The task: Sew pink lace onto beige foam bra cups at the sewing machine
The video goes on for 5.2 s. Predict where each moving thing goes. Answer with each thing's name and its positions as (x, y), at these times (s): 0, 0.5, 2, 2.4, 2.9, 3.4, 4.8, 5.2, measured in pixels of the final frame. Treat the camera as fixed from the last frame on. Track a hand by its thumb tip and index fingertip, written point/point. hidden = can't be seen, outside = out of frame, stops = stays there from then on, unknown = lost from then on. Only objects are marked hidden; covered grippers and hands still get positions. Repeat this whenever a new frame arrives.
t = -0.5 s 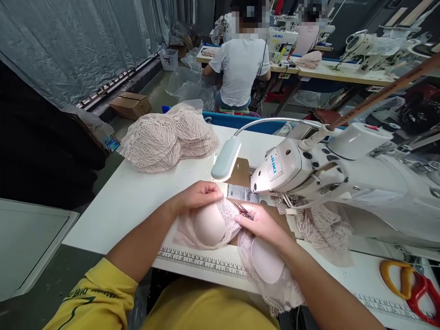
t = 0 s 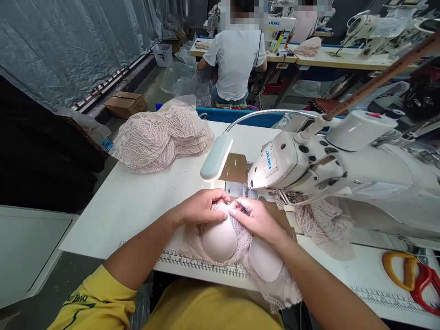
pink lace foam bra cup: (268, 262) (268, 262) (268, 262) (268, 262) (268, 262) (270, 261) (175, 124) (181, 120)
pink lace foam bra cup: (219, 238) (218, 233) (215, 233) (214, 237) (220, 235) (220, 232) (147, 150) (145, 143)
black thread snips: (242, 208) (245, 208) (242, 206) (232, 206) (245, 207) (248, 209) (183, 145) (296, 218)
left hand: (224, 216)/(229, 205) (231, 210)/(222, 208) (236, 210)/(231, 212) (235, 215)/(228, 220) (219, 217)/(221, 212) (217, 212)/(220, 202) (151, 145)/(147, 128) (150, 153)/(145, 124)
right hand: (231, 209)/(234, 214) (235, 206)/(236, 214) (239, 209)/(236, 210) (235, 210)/(232, 212) (236, 210)/(234, 211) (237, 209)/(236, 213) (188, 144)/(179, 134) (291, 217)/(285, 207)

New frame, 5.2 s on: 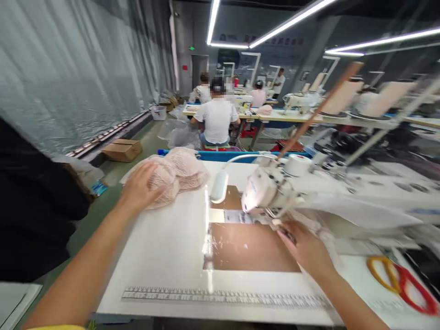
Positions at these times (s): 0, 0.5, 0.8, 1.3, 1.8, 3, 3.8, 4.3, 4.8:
pink lace foam bra cup: hidden hidden (314, 276) (312, 317) (233, 262) (237, 259) (242, 256) (242, 267) (247, 266)
pink lace foam bra cup: hidden hidden hidden outside (222, 310) (191, 314) (155, 249) stops
black thread snips: (287, 235) (343, 278) outside (352, 309) (258, 268) (248, 265) (308, 263) stops
left hand: (166, 188)/(163, 167) (292, 266)/(286, 255) (335, 266)/(318, 255) (282, 290)/(272, 290) (242, 281)/(240, 265) (218, 273)/(224, 256) (235, 267)/(235, 275) (235, 279)/(237, 283) (245, 299)/(248, 300)
right hand: (283, 235)/(277, 227) (330, 269)/(331, 274) outside (344, 307)/(338, 307) (268, 278)/(248, 264) (256, 271)/(249, 276) (275, 273)/(265, 254) (253, 255)/(249, 248) (258, 268)/(253, 269)

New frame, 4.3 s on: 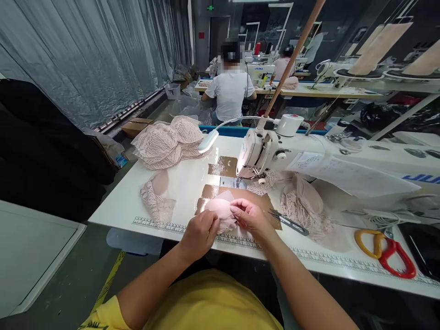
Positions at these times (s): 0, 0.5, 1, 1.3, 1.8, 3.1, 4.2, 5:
pink lace foam bra cup: (223, 213) (226, 210) (227, 238) (221, 236) (223, 243) (221, 274) (236, 233) (224, 223)
left hand: (215, 219)/(217, 223) (220, 231)/(223, 232) (226, 225)/(233, 210) (213, 212)/(218, 212) (222, 231)/(229, 227) (227, 291)/(243, 254) (231, 233)/(229, 241) (221, 209)/(207, 220)
right hand: (233, 204)/(233, 203) (234, 211)/(231, 214) (228, 216)/(227, 221) (232, 220)/(227, 219) (228, 224)/(225, 226) (235, 281)/(230, 287) (241, 224)/(239, 209) (229, 221)/(230, 213)

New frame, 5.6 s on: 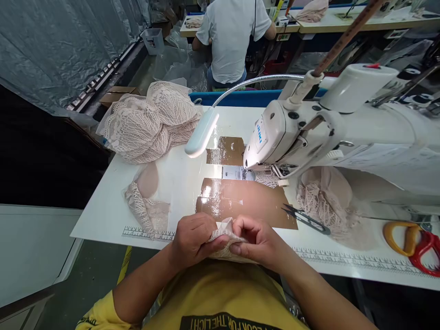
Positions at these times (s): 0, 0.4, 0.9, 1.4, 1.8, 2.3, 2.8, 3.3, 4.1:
pink lace foam bra cup: (225, 241) (229, 239) (229, 211) (231, 214) (209, 234) (215, 242) (224, 246) (240, 247) (234, 186)
left hand: (225, 237)/(219, 241) (225, 234)/(218, 239) (181, 207)/(221, 208) (210, 271)/(203, 288) (219, 246)/(223, 225) (218, 233)/(220, 232) (225, 228)/(222, 238) (240, 235)/(234, 237) (248, 195)/(243, 198)
right hand: (232, 248)/(236, 237) (234, 246)/(238, 244) (247, 216)/(248, 227) (248, 210)/(250, 214) (224, 236)/(227, 241) (225, 229)/(231, 238) (230, 225)/(232, 232) (238, 225)/(244, 233) (260, 194)/(249, 195)

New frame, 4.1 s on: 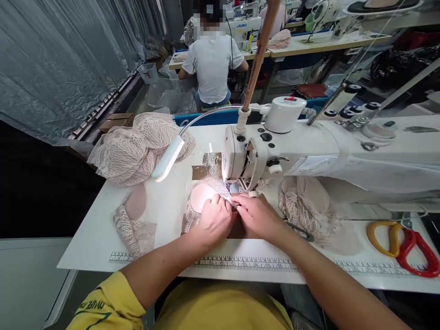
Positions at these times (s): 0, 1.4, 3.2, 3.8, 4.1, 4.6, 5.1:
pink lace foam bra cup: (206, 202) (207, 191) (136, 211) (141, 215) stops
pink lace foam bra cup: (134, 221) (134, 221) (329, 244) (229, 267) (226, 270) (224, 260) (207, 246)
left hand: (231, 208)/(227, 211) (221, 192)/(226, 187) (171, 247)/(165, 214) outside/(222, 267) (196, 292)/(204, 244) (189, 270)/(195, 271) (177, 264)/(192, 237)
right hand: (240, 206)/(231, 208) (243, 205)/(227, 195) (255, 276)/(246, 261) (220, 270)/(217, 264) (226, 270)/(221, 277) (233, 254)/(232, 247) (221, 264)/(228, 243)

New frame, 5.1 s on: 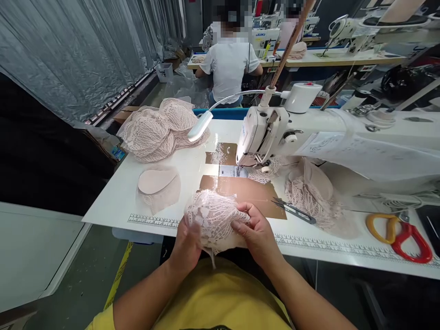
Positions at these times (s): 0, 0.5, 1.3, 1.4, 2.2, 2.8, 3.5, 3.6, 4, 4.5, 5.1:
pink lace foam bra cup: (215, 221) (220, 222) (227, 232) (226, 230) (225, 222) (219, 178) (216, 177) (216, 175) (215, 171) (216, 171) (224, 210)
left hand: (198, 214)/(208, 201) (209, 224)/(215, 220) (224, 230)/(224, 229) (224, 228)/(224, 226) (225, 189)/(221, 197) unknown
right hand: (234, 221)/(239, 211) (234, 226)/(233, 222) (232, 216)/(232, 221) (233, 212)/(234, 219) (239, 194)/(243, 199) (252, 186)/(242, 187) (250, 187)/(237, 180) (251, 185)/(237, 179) (252, 187)/(237, 178) (251, 188)/(237, 180) (250, 187)/(239, 187)

